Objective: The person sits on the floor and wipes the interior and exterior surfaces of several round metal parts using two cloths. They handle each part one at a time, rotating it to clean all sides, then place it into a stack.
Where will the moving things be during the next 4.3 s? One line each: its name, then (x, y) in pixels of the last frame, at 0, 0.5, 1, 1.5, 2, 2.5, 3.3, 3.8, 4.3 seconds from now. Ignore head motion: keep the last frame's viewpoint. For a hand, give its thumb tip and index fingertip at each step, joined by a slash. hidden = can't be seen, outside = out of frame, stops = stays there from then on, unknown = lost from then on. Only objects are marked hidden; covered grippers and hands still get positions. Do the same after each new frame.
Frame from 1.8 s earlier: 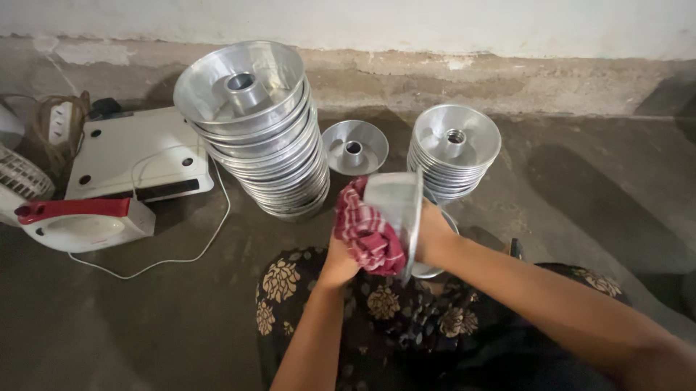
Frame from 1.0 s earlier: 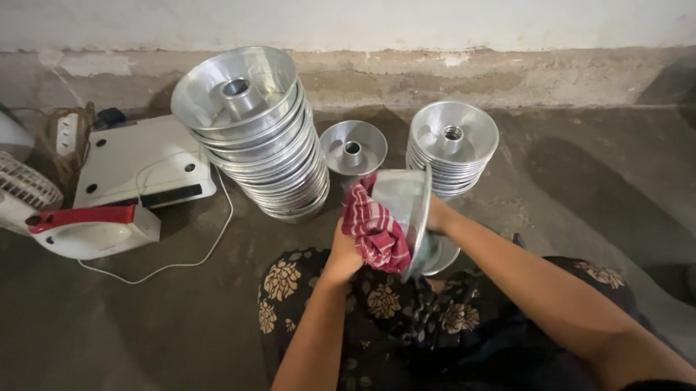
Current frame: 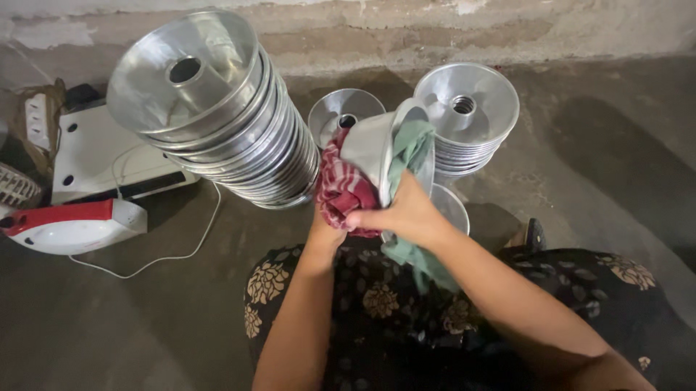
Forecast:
red checkered cloth: (344, 190) (348, 198) (321, 200) (302, 207) (307, 196) (353, 191) (312, 189) (307, 192) (303, 194)
green cloth: (411, 195) (413, 218) (373, 213) (355, 238) (365, 249) (394, 257) (358, 238) (352, 238) (355, 260)
aluminum ring cake pan: (387, 161) (383, 168) (375, 181) (365, 184) (371, 181) (401, 174) (374, 183) stops
left hand: (362, 195)/(348, 158) (353, 199)/(346, 178) (332, 189)/(333, 171) (321, 190)/(318, 165) (324, 176)/(319, 154) (369, 183)/(363, 155) (320, 176)/(315, 151) (330, 172)/(325, 148) (332, 170)/(329, 148)
right hand: (355, 219)/(361, 157) (373, 183)/(378, 182) (345, 251)/(355, 201) (335, 273)/(340, 238) (330, 266)/(328, 204) (359, 208)/(370, 172) (336, 265)/(339, 209) (331, 279)/(328, 202) (316, 267)/(318, 197)

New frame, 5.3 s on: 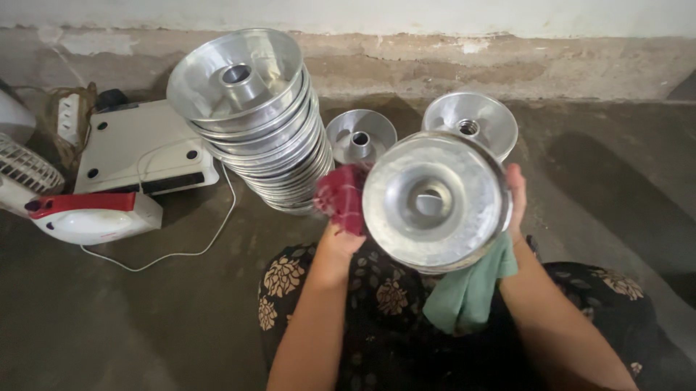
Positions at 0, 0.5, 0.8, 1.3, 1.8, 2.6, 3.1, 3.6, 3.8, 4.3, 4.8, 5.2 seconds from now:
red checkered cloth: (341, 198) (341, 199) (387, 204) (374, 208) (345, 208) (321, 206) (310, 214) (305, 212) (308, 212) (307, 210) (304, 210) (315, 205)
green cloth: (470, 288) (485, 181) (421, 189) (471, 149) (431, 176) (472, 217) (474, 263) (426, 185) (390, 151) (377, 145) (382, 153) (525, 100)
aluminum ring cake pan: (435, 202) (387, 170) (412, 153) (417, 172) (390, 178) (376, 168) (382, 174) (386, 98) (377, 109) (361, 100) (360, 133) (360, 133)
left hand: (363, 192)/(372, 184) (337, 195)/(334, 177) (405, 214)/(385, 183) (350, 193)/(387, 207) (351, 196)/(354, 187) (309, 193)/(323, 167) (312, 193)/(339, 171) (286, 198)/(298, 190) (290, 199)/(302, 189) (287, 190)/(298, 182) (297, 198)/(302, 185) (311, 195)/(314, 180)
right hand: (518, 169)/(468, 159) (498, 198)/(504, 177) (425, 212)/(435, 187) (492, 127)/(481, 126) (445, 210)/(434, 185) (480, 181)/(463, 179) (470, 228)/(450, 223) (412, 157)/(419, 133) (387, 145)/(398, 127) (373, 134)/(372, 114) (381, 145)/(385, 122) (584, 57)/(576, 49)

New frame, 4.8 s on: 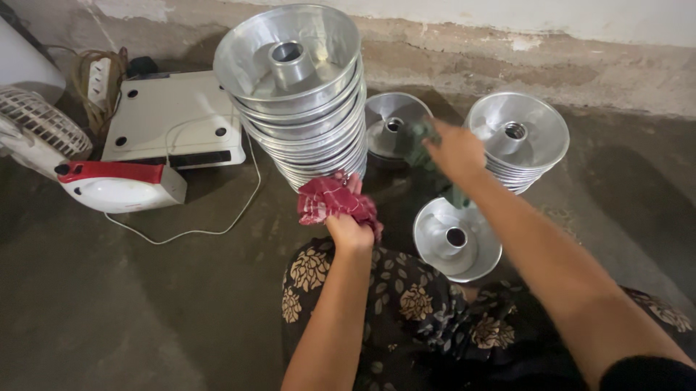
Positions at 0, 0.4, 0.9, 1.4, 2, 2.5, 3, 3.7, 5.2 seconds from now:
red checkered cloth: (336, 202) (347, 198) (354, 198) (358, 202) (364, 199) (379, 195) (375, 202) (343, 221) (457, 174)
green cloth: (424, 150) (599, 109) (618, 206) (628, 219) (660, 199) (588, 167) (582, 157) (601, 241) (568, 198)
left hand: (331, 189)/(337, 176) (345, 187)/(348, 171) (352, 183)/(358, 171) (353, 187)/(362, 175) (363, 183)/(371, 172) (351, 188)/(380, 165) (352, 187)/(393, 188) (386, 193)/(380, 183) (482, 121)/(467, 114)
right hand: (425, 142)/(431, 117) (683, 68)/(671, 57) outside (685, 179)/(657, 157) outside/(688, 176) (570, 139)/(576, 136) (570, 130)/(581, 125) (603, 246)/(601, 230) (563, 145)/(563, 146)

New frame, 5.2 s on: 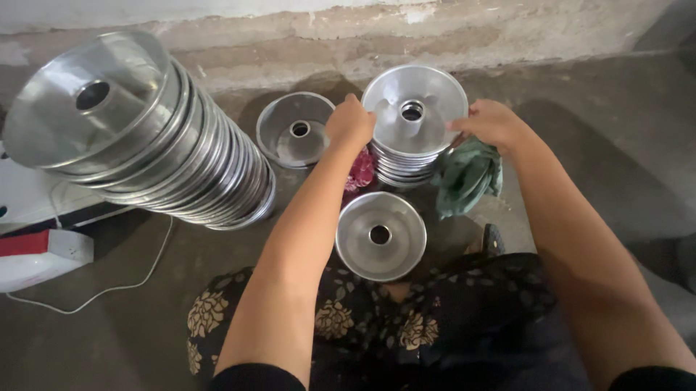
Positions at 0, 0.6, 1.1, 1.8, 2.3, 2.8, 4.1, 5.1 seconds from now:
red checkered cloth: (360, 174) (352, 178) (311, 232) (303, 236) (272, 226) (274, 224) (242, 269) (262, 267)
green cloth: (468, 179) (458, 185) (438, 207) (425, 227) (423, 226) (454, 294) (290, 290) (343, 302)
aluminum ring cake pan: (413, 110) (416, 103) (393, 134) (379, 179) (387, 163) (408, 173) (298, 248) (321, 245)
left hand: (369, 114)/(355, 109) (362, 121)/(354, 117) (310, 196)/(302, 177) (274, 206)/(273, 196) (250, 199)/(268, 191) (260, 210)/(279, 199) (252, 242)/(281, 218) (294, 253)/(294, 214)
right hand: (450, 125)/(454, 125) (459, 129)/(470, 108) (443, 155)/(459, 150) (427, 194)/(440, 192) (437, 185)/(451, 180) (475, 198)/(486, 189) (283, 290)/(269, 243) (319, 276)/(296, 248)

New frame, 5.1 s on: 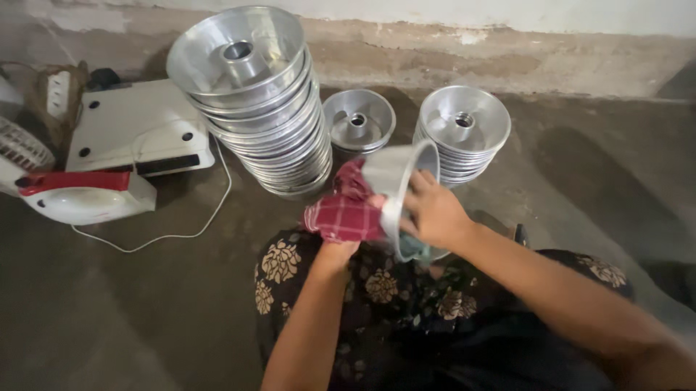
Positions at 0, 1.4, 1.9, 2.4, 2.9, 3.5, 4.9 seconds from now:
red checkered cloth: (344, 211) (328, 213) (325, 213) (338, 215) (332, 206) stops
green cloth: (415, 243) (406, 239) (394, 232) (409, 215) (392, 224) (396, 216) (392, 204)
aluminum ring cake pan: (400, 195) (378, 185) (373, 183) (387, 183) (393, 185) (386, 182) (385, 179)
left hand: (379, 198)/(374, 173) (360, 195)/(351, 167) (341, 192)/(342, 172) (367, 197)/(355, 161) (356, 175)/(355, 157) (350, 180)/(351, 159) (353, 177)/(348, 152)
right hand: (396, 221)/(381, 194) (377, 205)/(367, 175) (365, 181)/(367, 159) (389, 161)/(383, 156) (378, 189)/(376, 164) (380, 170)/(379, 148) (380, 165)/(379, 144)

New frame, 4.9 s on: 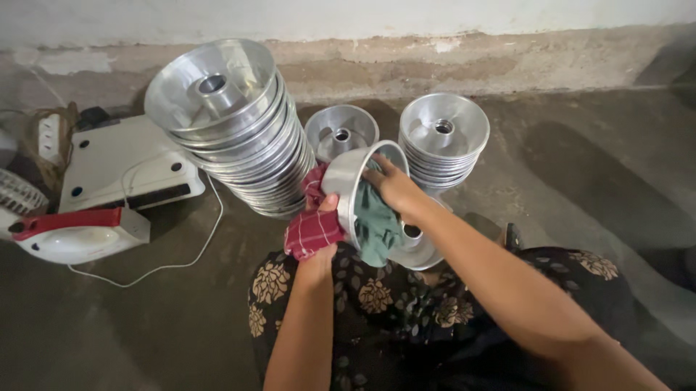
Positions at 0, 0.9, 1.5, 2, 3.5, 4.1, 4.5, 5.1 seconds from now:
red checkered cloth: (313, 224) (316, 223) (310, 229) (313, 228) (316, 233) (318, 230) (325, 231) (330, 232)
green cloth: (376, 217) (420, 177) (370, 210) (374, 238) (379, 203) (396, 183) (391, 224) (395, 229)
left hand: (333, 195)/(327, 171) (337, 197)/(342, 168) (321, 194)/(317, 170) (331, 196)/(337, 175) (327, 200)/(337, 181) (342, 199)/(343, 171) (355, 204)/(344, 169) (361, 205)/(358, 174)
right hand: (360, 180)/(358, 160) (381, 215)/(378, 207) (362, 166)/(373, 152) (373, 229)/(347, 199) (360, 220)/(351, 205) (381, 237)/(352, 236) (374, 164)/(363, 159) (380, 173)/(373, 164)

